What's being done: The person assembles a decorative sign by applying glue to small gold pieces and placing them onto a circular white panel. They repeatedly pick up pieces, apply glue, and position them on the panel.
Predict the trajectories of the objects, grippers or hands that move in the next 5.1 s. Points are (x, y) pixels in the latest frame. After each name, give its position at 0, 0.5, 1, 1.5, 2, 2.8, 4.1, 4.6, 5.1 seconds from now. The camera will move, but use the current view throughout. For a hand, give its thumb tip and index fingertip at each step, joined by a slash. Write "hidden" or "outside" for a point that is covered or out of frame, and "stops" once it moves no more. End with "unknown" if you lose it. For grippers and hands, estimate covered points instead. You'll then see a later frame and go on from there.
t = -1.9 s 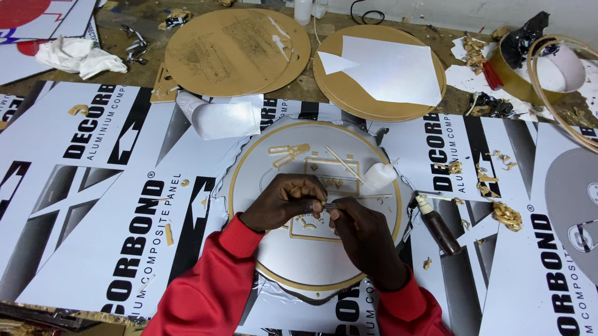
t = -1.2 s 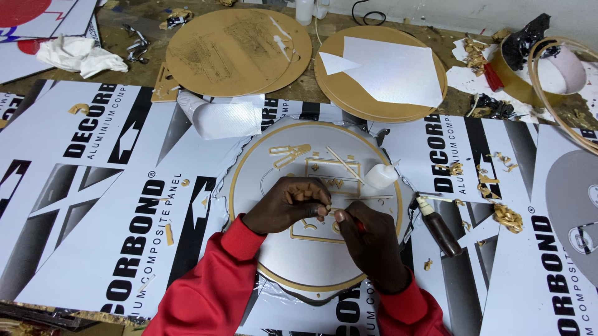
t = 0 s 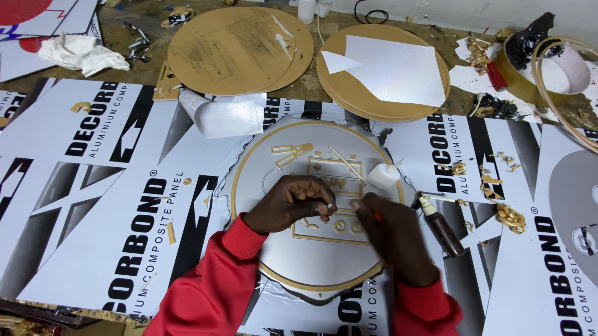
small white glue bottle: (382, 176) (382, 176) (384, 180) (354, 197) (339, 202) (337, 203) (336, 205) (336, 204) (342, 200)
orange utility knife: (377, 216) (393, 228) (411, 242) stops
tiny gold piece: (329, 208) (324, 201) (322, 194) (308, 172) (312, 174) (314, 178) stops
left hand: (327, 211)/(329, 206) (324, 204)/(324, 195) (321, 199)/(321, 189) (306, 176)/(306, 166) (310, 178)/(312, 169) (314, 181)/(316, 174) stops
right hand: (355, 206)/(366, 225) (389, 186)/(414, 172) (383, 183)/(392, 161) (348, 196)/(353, 193) (325, 207)/(336, 197) (326, 209)/(333, 201) (325, 211)/(332, 201) (325, 210)/(333, 200) (333, 203)/(344, 194)

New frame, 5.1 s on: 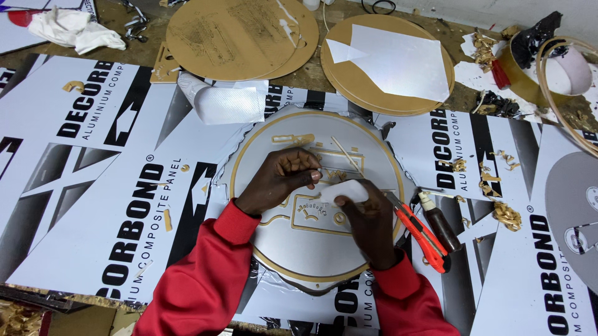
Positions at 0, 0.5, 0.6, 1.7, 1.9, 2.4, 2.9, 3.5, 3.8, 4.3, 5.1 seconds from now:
small white glue bottle: (344, 192) (342, 193) (341, 193) (374, 178) (383, 178) (385, 170) stops
tiny gold piece: (320, 171) (317, 167) (317, 167) (315, 166) (319, 172) (323, 176) (324, 189) (329, 201) (328, 204) (326, 208) (319, 206)
left hand: (318, 176)/(320, 168) (316, 170)/(317, 163) (316, 170)/(316, 163) (314, 169)/(315, 162) (318, 176)/(320, 167) (321, 181)/(323, 172) (324, 193)/(324, 182) (328, 205)/(330, 196) (329, 209)/(329, 198) (329, 213)/(329, 198) (312, 193)/(312, 178)
right hand: (335, 195)/(346, 187) (326, 195)/(336, 189) (327, 197)/(337, 191) (366, 183)/(381, 174) (370, 180)/(386, 163) (378, 176)/(396, 165) (398, 173)/(433, 157) (337, 204)/(330, 202) (332, 205)/(328, 201) (328, 208)/(327, 208) (321, 207)/(318, 206)

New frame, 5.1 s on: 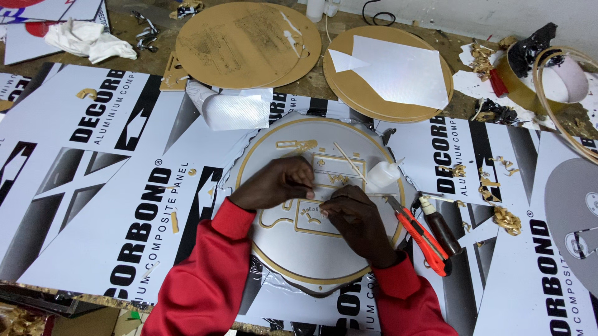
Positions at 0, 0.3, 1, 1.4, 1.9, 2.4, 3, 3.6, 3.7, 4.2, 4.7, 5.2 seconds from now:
left hand: (314, 196)/(314, 182) (308, 200)/(308, 187) (311, 196)/(310, 189) (310, 198)/(309, 190) (310, 198)/(307, 191) (312, 199)/(309, 192) (312, 200)/(307, 193) (310, 198)/(309, 192) stops
right hand: (322, 209)/(319, 208) (314, 209)/(313, 207) (310, 211)/(309, 209) (310, 211)/(310, 207) (308, 210)/(308, 207) (309, 210)/(309, 209) (311, 210)/(309, 207) (319, 201)/(317, 201) (317, 205)/(313, 206) (320, 218)/(318, 218) (317, 214)/(315, 212) (322, 212)/(320, 214)

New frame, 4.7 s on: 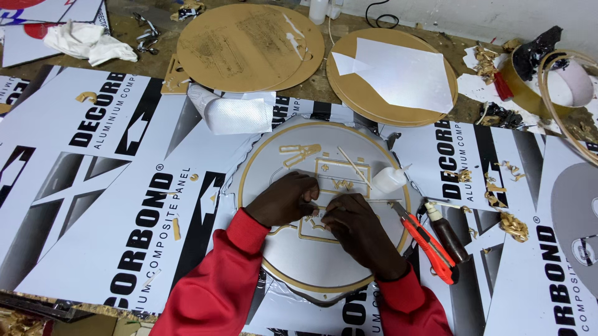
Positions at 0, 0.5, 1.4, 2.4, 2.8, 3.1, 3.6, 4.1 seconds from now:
tiny gold piece: (322, 221) (326, 221) (337, 219) (331, 213) hidden hidden hidden (341, 201)
left hand: (317, 213)/(314, 199) (318, 213)/(316, 200) (314, 211)/(313, 200) (316, 202)/(318, 199) (317, 204)/(322, 199) (319, 204)/(322, 201) (317, 203)/(320, 201) (338, 205)/(338, 194)
right hand: (322, 220)/(320, 219) (327, 219)/(325, 220) (339, 221)/(336, 224) (335, 215)/(331, 214) (322, 216)/(325, 215) (324, 214)/(326, 215) (325, 213)/(323, 214) (345, 201)/(345, 199)

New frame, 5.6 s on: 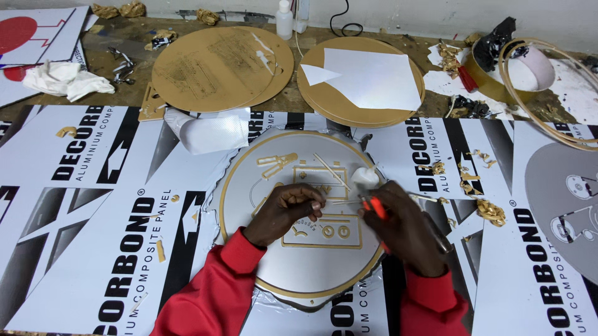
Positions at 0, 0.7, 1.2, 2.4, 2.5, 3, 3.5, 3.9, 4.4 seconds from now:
orange utility knife: (378, 211) (345, 217) (352, 211) (352, 214) (351, 216) (340, 249) stops
tiny gold piece: (321, 204) (317, 196) (271, 167) (288, 179) (294, 182) (320, 215) (319, 221) stops
left hand: (320, 206)/(325, 202) (317, 200)/(316, 199) (268, 166)/(274, 158) (286, 179)/(286, 172) (290, 184)/(292, 176) (311, 213)/(313, 206) (316, 224)/(317, 219) stops
right hand: (359, 214)/(358, 198) (330, 220)/(330, 204) (333, 209)/(338, 194) (332, 210)/(335, 191) (331, 213)/(333, 196) (332, 218)/(328, 227) (332, 223)/(326, 232) stops

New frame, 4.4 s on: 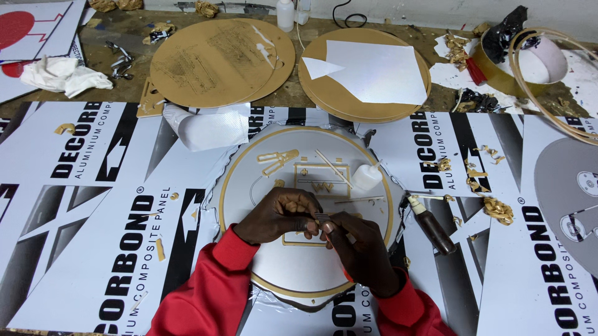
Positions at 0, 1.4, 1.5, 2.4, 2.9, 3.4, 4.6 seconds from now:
small white glue bottle: (366, 177) (366, 177) (366, 177) (366, 177) (366, 177) (366, 177) (338, 206)
orange utility knife: (339, 252) (338, 259) (338, 259) (342, 268) (367, 225) (380, 248) (380, 248)
tiny gold piece: (317, 222) (313, 224) (313, 224) (319, 228) (314, 220) (306, 207) (282, 175)
left hand: (315, 228)/(315, 220) (314, 234)/(311, 218) (315, 234)/(310, 218) (316, 233)/(318, 226) (312, 222)/(314, 217) (306, 210)/(310, 204) (283, 172)/(284, 166)
right hand: (329, 224)/(323, 232) (323, 229)/(326, 247) (323, 229)/(326, 247) (323, 231)/(333, 245) (348, 213)/(356, 221) (377, 192)/(382, 194) (330, 206)/(332, 198)

